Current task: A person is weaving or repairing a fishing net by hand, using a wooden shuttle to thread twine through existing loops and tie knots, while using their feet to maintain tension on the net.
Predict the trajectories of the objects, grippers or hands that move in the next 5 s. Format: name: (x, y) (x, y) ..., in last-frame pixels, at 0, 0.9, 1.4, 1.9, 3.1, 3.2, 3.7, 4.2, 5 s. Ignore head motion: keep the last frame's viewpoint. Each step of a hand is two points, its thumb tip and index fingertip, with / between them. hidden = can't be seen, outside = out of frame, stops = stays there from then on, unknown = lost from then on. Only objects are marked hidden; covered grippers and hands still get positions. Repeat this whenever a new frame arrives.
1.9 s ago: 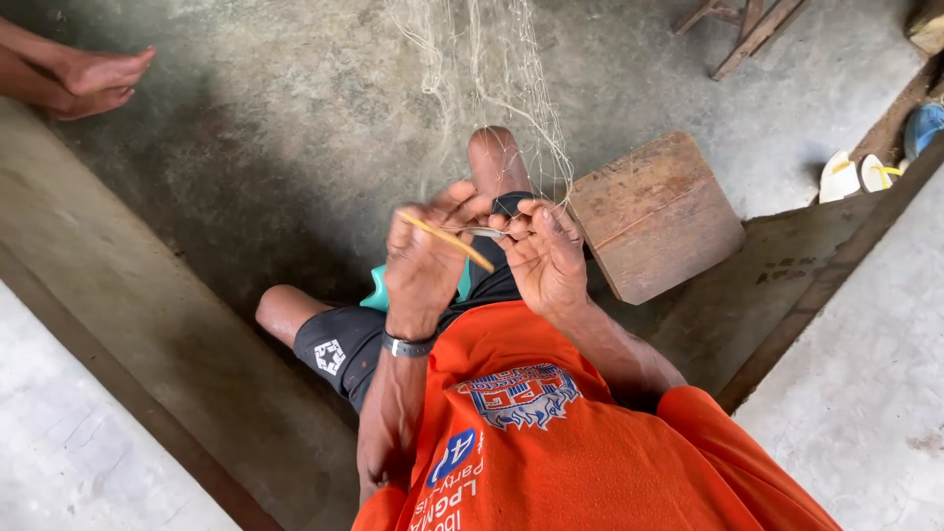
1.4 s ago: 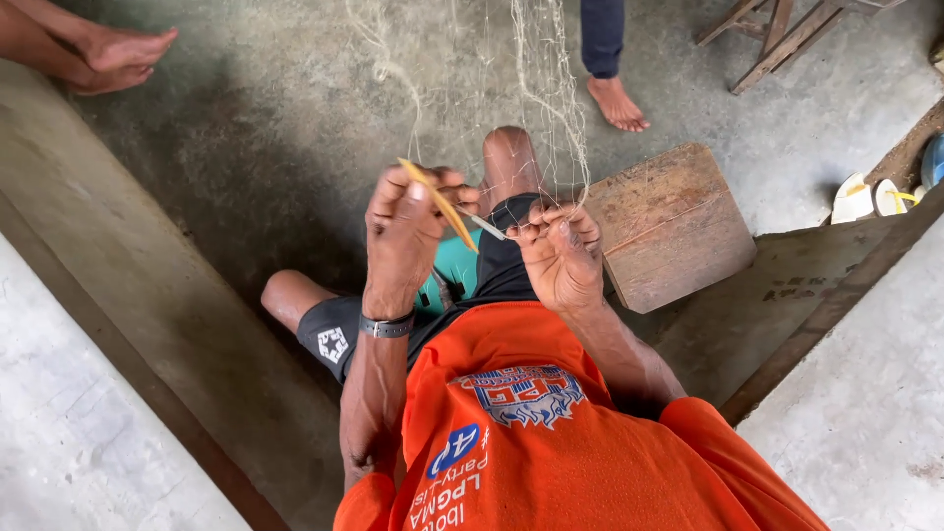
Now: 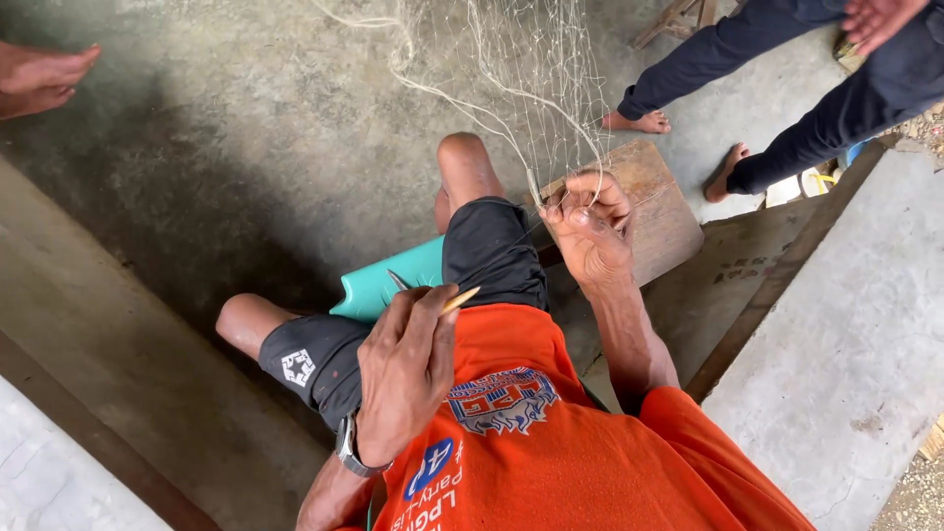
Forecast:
wooden netting shuttle: (454, 301) (587, 352) (504, 206) (510, 208) (569, 228) (555, 214) (564, 204) (558, 213) (538, 345)
white fishing net: (531, 91) (541, 81) (537, 65) (524, 72) (502, 62) (506, 61) (510, 62) (516, 54) (535, 94)
left hand: (447, 314)/(452, 289) (574, 365)/(595, 325) (511, 203)/(543, 193) (534, 209)/(557, 199) (542, 193)/(571, 192) (533, 198)/(565, 193) (544, 187)/(575, 186) (547, 191)/(578, 192) (531, 315)/(562, 296)
right hand: (575, 216)/(572, 189) (605, 200)/(609, 211) (621, 199)/(606, 202) (619, 207)/(607, 219) (575, 214)/(571, 220) (588, 210)/(579, 214) (580, 207)/(581, 192) (591, 205)/(590, 198) (583, 228)/(579, 221)

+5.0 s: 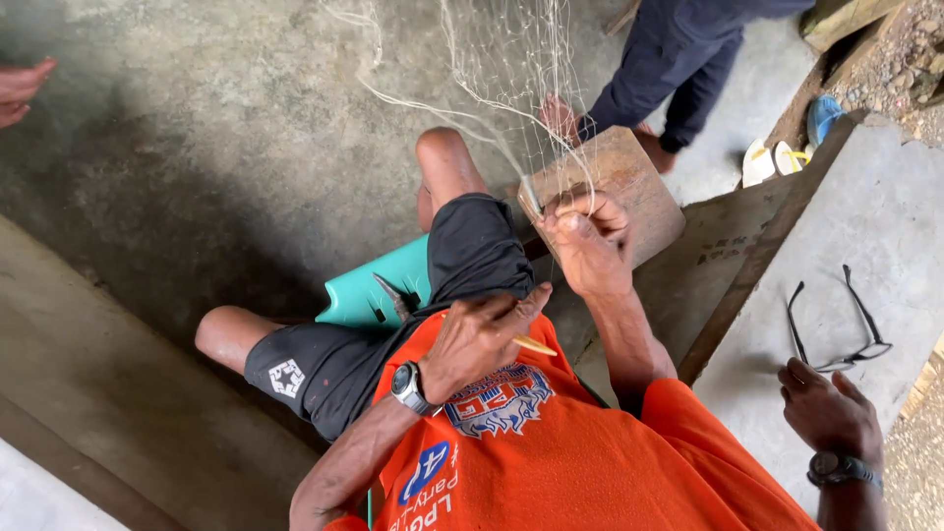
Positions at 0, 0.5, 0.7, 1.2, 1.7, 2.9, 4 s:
wooden netting shuttle: (528, 344) (527, 357) (530, 368) (466, 358) (505, 357) (620, 392) (482, 237)
white fishing net: (509, 89) (520, 69) (523, 69) (545, 69) (556, 48) outside (512, 83)
left hand: (518, 314)/(549, 292) (517, 326)/(559, 294) (526, 336)/(565, 307) (512, 341)/(531, 309) (545, 356)/(556, 310) (640, 427)/(635, 331) (502, 231)/(516, 226)
right hand: (565, 223)/(561, 215) (585, 180)/(577, 186) (570, 161)/(567, 163) (588, 200)/(576, 183) (613, 193)/(616, 192) (561, 249)/(584, 210) (580, 226)/(573, 231)

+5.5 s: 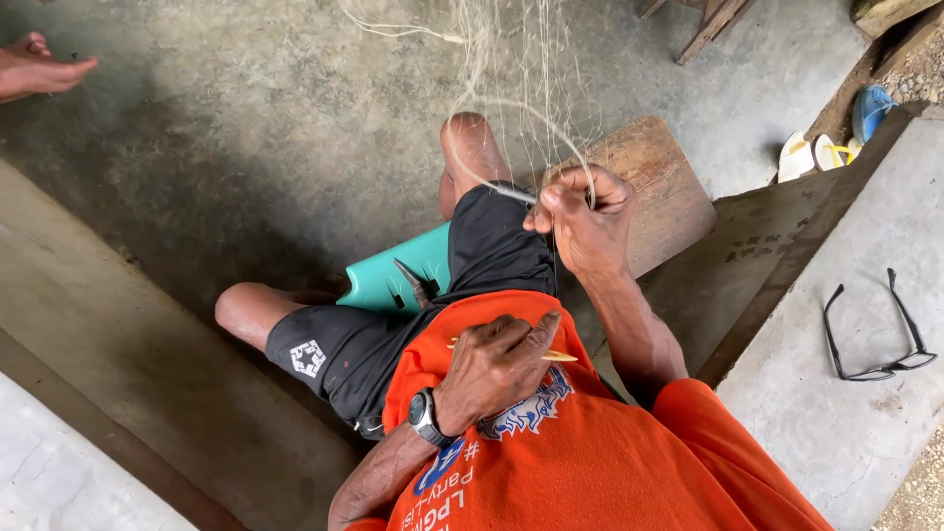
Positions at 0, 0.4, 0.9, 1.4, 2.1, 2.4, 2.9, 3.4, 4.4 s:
wooden netting shuttle: (549, 355) (479, 340) (566, 289) (530, 238) (503, 306) (432, 281) (601, 381) (538, 234) (503, 250)
white fishing net: (524, 86) (527, 77) (535, 91) (503, 90) (508, 76) (532, 84) (538, 87) (527, 91) (539, 85)
left hand: (539, 343)/(561, 321) (476, 368)/(529, 307) (555, 303)/(574, 269) (513, 251)/(523, 237) (487, 322)/(525, 291) (436, 289)/(437, 264) (579, 380)/(637, 362) (531, 238)/(553, 222) (496, 269)/(506, 246)
right hand: (542, 191)/(546, 193) (563, 218)/(572, 198) (590, 215)/(575, 214) (568, 216)/(550, 229) (554, 230)/(536, 218) (557, 232)/(564, 215) (545, 246)/(568, 215) (600, 205)/(571, 229) (563, 233)/(570, 216)

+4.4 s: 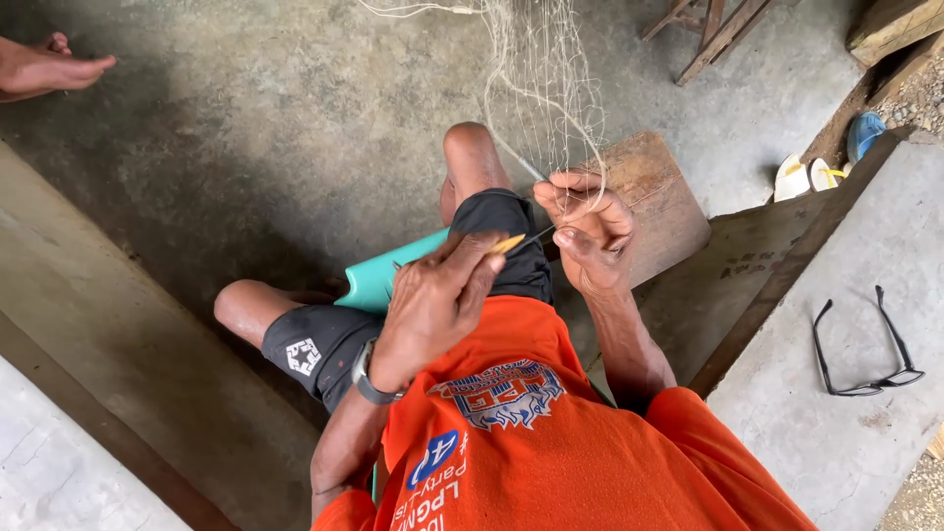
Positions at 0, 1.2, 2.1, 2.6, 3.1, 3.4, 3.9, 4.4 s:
wooden netting shuttle: (501, 246) (541, 237) (391, 259) (438, 245) (482, 231) stops
white fishing net: (543, 89) (540, 90) (579, 75) (579, 76) (525, 133) (517, 117) (431, 74) (560, 29)
small wooden-handled knife: (398, 268) (398, 268) (398, 268) (398, 268) (398, 269) (385, 266) (470, 263) (424, 219)
left hand: (494, 262)/(505, 241) (543, 246)/(546, 223) (425, 284)/(456, 236) (523, 323)/(542, 302) (437, 277)/(393, 260) (420, 271)/(393, 270) (530, 245)/(555, 246) (514, 199)/(530, 208)
right hand: (561, 233)/(568, 217) (614, 211)/(563, 199) (601, 199)/(619, 200) (608, 197)/(623, 185) (538, 239)/(570, 240) (551, 236)/(572, 227) (481, 187)/(496, 202) (619, 202)/(641, 198)

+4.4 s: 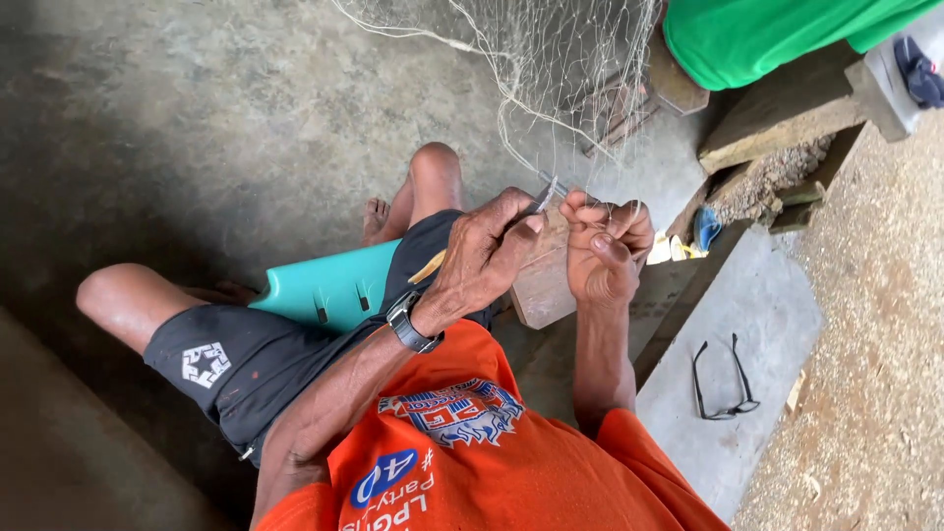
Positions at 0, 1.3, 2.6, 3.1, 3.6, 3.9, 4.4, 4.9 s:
white fishing net: (568, 81) (555, 114) (628, 229) (579, 213) (483, 150) (387, 53) outside outside
small wooden-handled knife: (534, 209) (556, 275) (339, 312) (255, 299) (369, 247) (284, 182) outside (241, 154)
left hand: (529, 216)/(538, 227) (563, 245)/(560, 293) (354, 303)/(356, 322) (258, 268)/(270, 299) (395, 247)/(430, 236) (264, 136)/(284, 118) outside (216, 87)/(265, 99)
right hand: (594, 237)/(610, 237) (564, 246)/(582, 245) (624, 267)/(640, 252) (628, 273)/(614, 260) (561, 226)/(536, 229) (463, 143)/(441, 141) (423, 64)/(415, 53) (406, 114)/(401, 106)

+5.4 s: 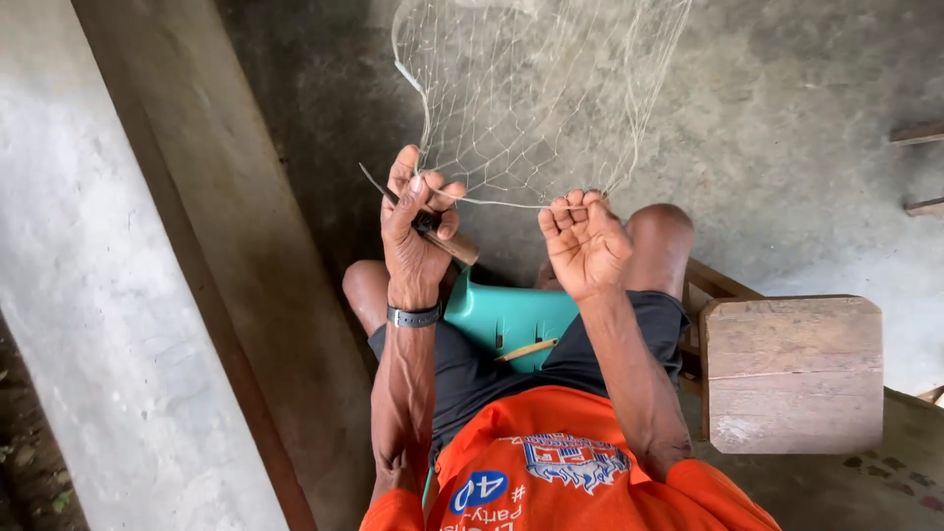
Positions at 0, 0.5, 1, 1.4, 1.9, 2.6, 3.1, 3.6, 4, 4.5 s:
white fishing net: (531, 96) (492, 152) (534, 188) (547, 192) (576, 210) (623, 262) (670, 287) (645, 233) (601, 221) (550, 203)
small wooden-handled knife: (423, 221) (433, 279) (443, 322) (469, 354) (465, 347) (527, 369) (525, 389) (522, 404) (496, 351) (454, 341)
left hand: (419, 183)/(414, 152) (432, 240)/(429, 233) (439, 284)/(439, 273) (472, 314)/(471, 308) (466, 301)/(466, 294) (547, 370)/(547, 367) (549, 390)/(556, 407) (518, 360)/(557, 386) (501, 309)/(502, 294) (447, 293)/(449, 282)
right hand: (599, 209)/(589, 194) (577, 227)/(554, 202) (597, 262)/(597, 241) (564, 262)/(526, 241) (620, 316)/(607, 323) (614, 363)/(599, 346) (593, 385)/(581, 371) (656, 347)/(623, 343) (665, 305)/(638, 311) (622, 276)/(593, 258)

